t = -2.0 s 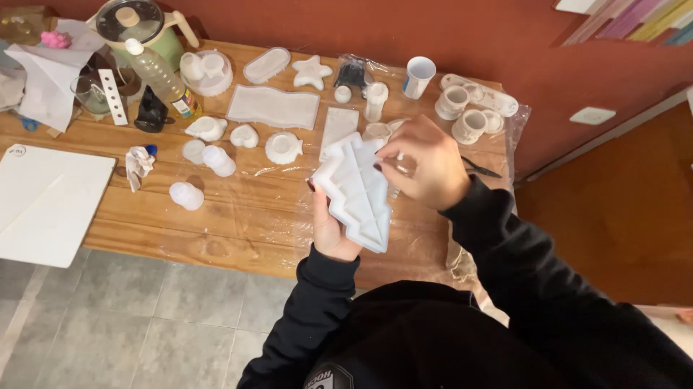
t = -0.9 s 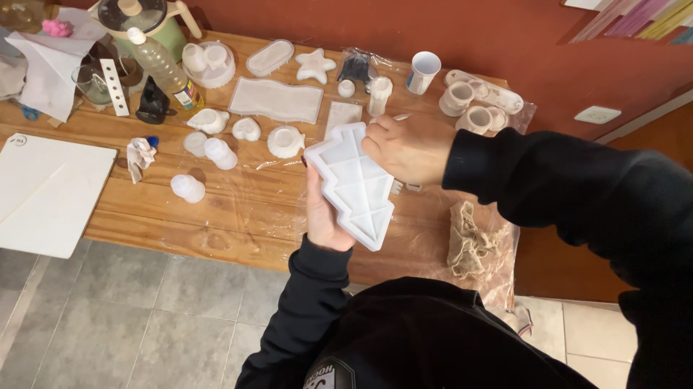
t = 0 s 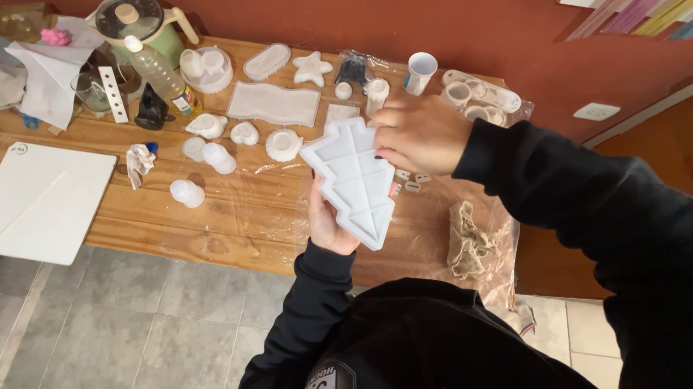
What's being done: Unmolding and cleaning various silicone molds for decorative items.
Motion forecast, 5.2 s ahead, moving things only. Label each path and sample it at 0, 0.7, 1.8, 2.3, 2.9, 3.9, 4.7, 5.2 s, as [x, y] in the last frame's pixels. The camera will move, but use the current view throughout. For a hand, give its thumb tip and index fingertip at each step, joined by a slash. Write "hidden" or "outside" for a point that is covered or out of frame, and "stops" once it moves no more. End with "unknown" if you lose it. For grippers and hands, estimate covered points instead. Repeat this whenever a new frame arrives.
translucent tree-shaped silicone mold: [353, 178] [386, 166] [413, 160] [373, 209] [344, 174] [342, 177] [339, 187] [342, 191]
white cast tree-shaped tray: hidden [371, 169] [386, 171] [355, 209] hidden hidden hidden hidden
left hand: [316, 172]/[351, 148] [379, 207]/[347, 143] [402, 201]/[354, 143] [358, 204]/[363, 158] [309, 184]/[332, 155] [307, 168]/[341, 148] [300, 187]/[336, 153] [304, 199]/[337, 164]
right hand: [384, 156]/[389, 147] [392, 148]/[387, 133] [442, 187]/[421, 165] [413, 175]/[394, 151] [386, 135]/[386, 123] [372, 145]/[369, 136] [364, 149]/[358, 140] [363, 149]/[362, 145]

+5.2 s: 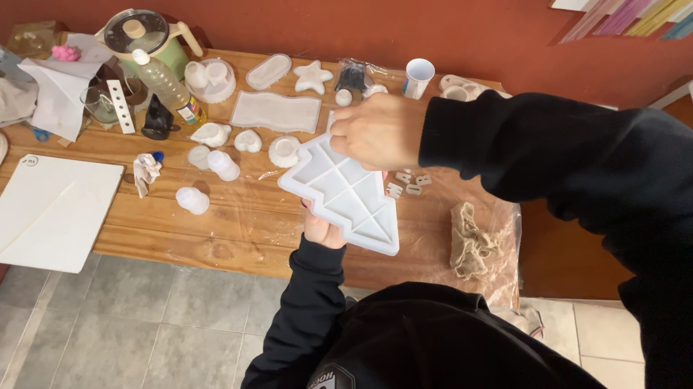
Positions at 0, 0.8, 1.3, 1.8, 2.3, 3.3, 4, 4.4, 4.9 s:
translucent tree-shaped silicone mold: [342, 192] [362, 179] [399, 166] [425, 172] [432, 168] [435, 161] [377, 170] [380, 193] [363, 200]
white cast tree-shaped tray: hidden hidden [383, 176] [431, 187] [444, 182] [434, 184] hidden hidden hidden
left hand: [305, 201]/[337, 166] [360, 208]/[348, 162] [389, 193]/[358, 149] [415, 188]/[416, 170] [420, 189]/[431, 178] [421, 200]/[410, 157] [350, 175]/[381, 133] [345, 198]/[395, 151] [326, 199]/[378, 165]
right hand: [361, 151]/[360, 147] [360, 153]/[362, 141] [402, 221]/[394, 152] [452, 179]/[450, 154] [469, 172]/[491, 143] [461, 163]/[463, 112] [428, 162]/[421, 149] [413, 149]/[405, 142] [376, 161]/[381, 154]

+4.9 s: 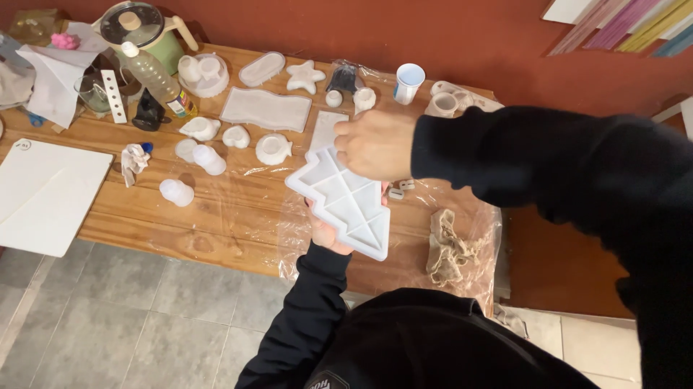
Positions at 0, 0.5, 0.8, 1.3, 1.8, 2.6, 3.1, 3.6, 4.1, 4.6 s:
translucent tree-shaped silicone mold: [342, 201] [337, 206] [339, 202] [326, 196] [345, 192] [325, 186] [331, 180] [326, 174] [328, 171] [322, 168]
left hand: [305, 198]/[361, 167] [301, 207]/[330, 179] [304, 211]/[323, 184] [302, 216]/[315, 184] [337, 226]/[330, 166] [306, 214]/[316, 177] [304, 198]/[323, 168] [301, 188]/[316, 161] stops
right hand: [357, 163]/[362, 156] [346, 167]/[351, 159] [344, 165]/[347, 157] [341, 152]/[343, 150] [361, 143]/[343, 134] [364, 141]/[359, 120] [367, 168]/[364, 163] [378, 193]/[370, 187] [381, 185]/[372, 177] [368, 196]/[360, 189]

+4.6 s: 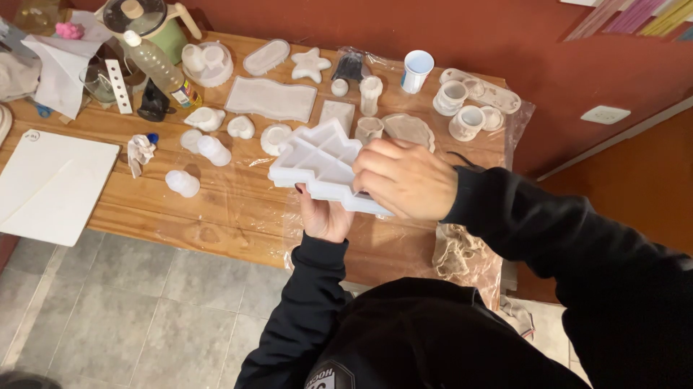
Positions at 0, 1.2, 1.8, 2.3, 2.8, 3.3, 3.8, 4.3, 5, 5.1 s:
translucent tree-shaped silicone mold: [324, 165] [322, 153] [322, 152] [323, 150] [329, 154] [328, 157] [328, 157] [329, 165] stops
left hand: [299, 185]/[314, 156] [300, 176]/[311, 151] [300, 174]/[312, 146] [303, 176]/[312, 151] [315, 183]/[307, 148] [322, 191]/[306, 163] [320, 190]/[308, 157] [368, 196]/[345, 153] [360, 197]/[336, 151] [360, 202]/[340, 154]
right hand: [371, 194]/[363, 187] [400, 192]/[387, 173] [415, 182]/[393, 165] [420, 163]/[397, 149] [411, 158]/[400, 152] [397, 154]/[401, 150] [399, 152]/[404, 147] [398, 159]/[401, 153] [411, 171]/[392, 152] [411, 168]/[386, 153]

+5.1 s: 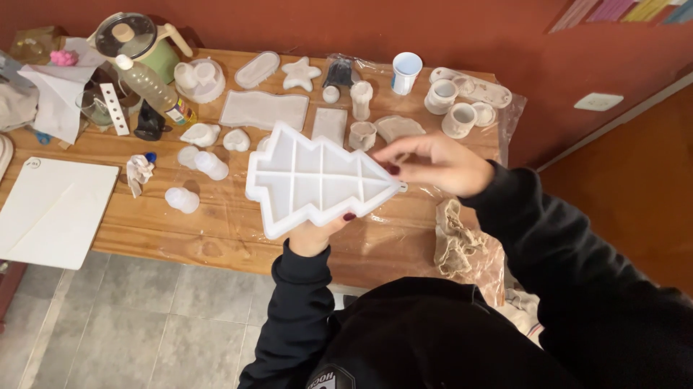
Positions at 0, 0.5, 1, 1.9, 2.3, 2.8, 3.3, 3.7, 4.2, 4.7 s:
translucent tree-shaped silicone mold: [316, 180] [326, 186] [305, 178] [308, 182] [304, 164] [298, 160] [303, 157] [308, 163] [315, 160] [283, 101]
white cast tree-shaped tray: hidden hidden hidden hidden [296, 194] [290, 186] [294, 186] [297, 192] [317, 190] [307, 187]
left hand: [351, 212]/[329, 164] [359, 222]/[337, 168] [342, 215]/[325, 170] [349, 210]/[336, 171] [324, 192]/[313, 166] [317, 182]/[307, 155] [321, 182]/[311, 159] [325, 188]/[313, 162] [329, 196]/[315, 160] [330, 221]/[322, 156]
right hand: [398, 175]/[373, 161] [373, 173]/[368, 166] [382, 172]/[371, 170] [377, 175]/[378, 175] [387, 167]/[382, 156] [376, 176]/[378, 170] [384, 167]/[384, 168] [389, 165]/[389, 168] [397, 163]/[401, 163] [349, 58]/[350, 49]

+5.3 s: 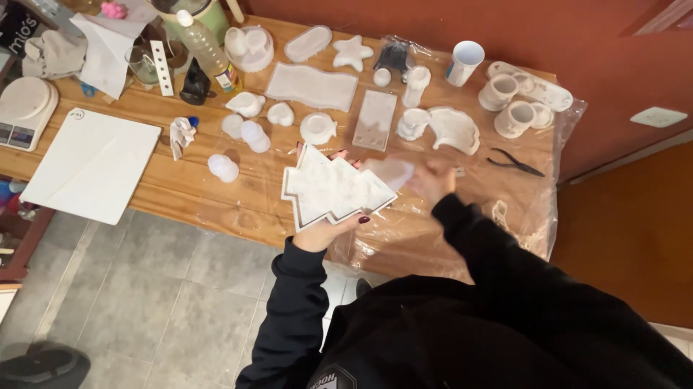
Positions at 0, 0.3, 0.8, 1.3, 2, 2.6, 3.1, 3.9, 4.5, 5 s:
translucent tree-shaped silicone mold: [384, 175] [383, 212] [381, 214] stops
white cast tree-shaped tray: [331, 190] [338, 192] [382, 191] [414, 182] [412, 161] [419, 164] [452, 179] [485, 216] [366, 234] [279, 211]
left hand: [365, 217]/[320, 148] [370, 219]/[348, 157] [419, 204]/[357, 154] [373, 187]/[384, 180] [390, 191]/[392, 167] [390, 155]/[393, 152] [432, 182]/[436, 170] [420, 227]/[427, 226] [353, 243]/[351, 240] [270, 203]/[266, 201]
right hand: [416, 167]/[415, 170] [407, 213]/[405, 213] [425, 193]/[409, 200] [438, 161]/[429, 156] [436, 191]/[432, 173] [464, 158]/[440, 153] [493, 210]/[489, 205] [526, 243]/[527, 237] [478, 258]/[466, 252] [412, 259]/[405, 257]

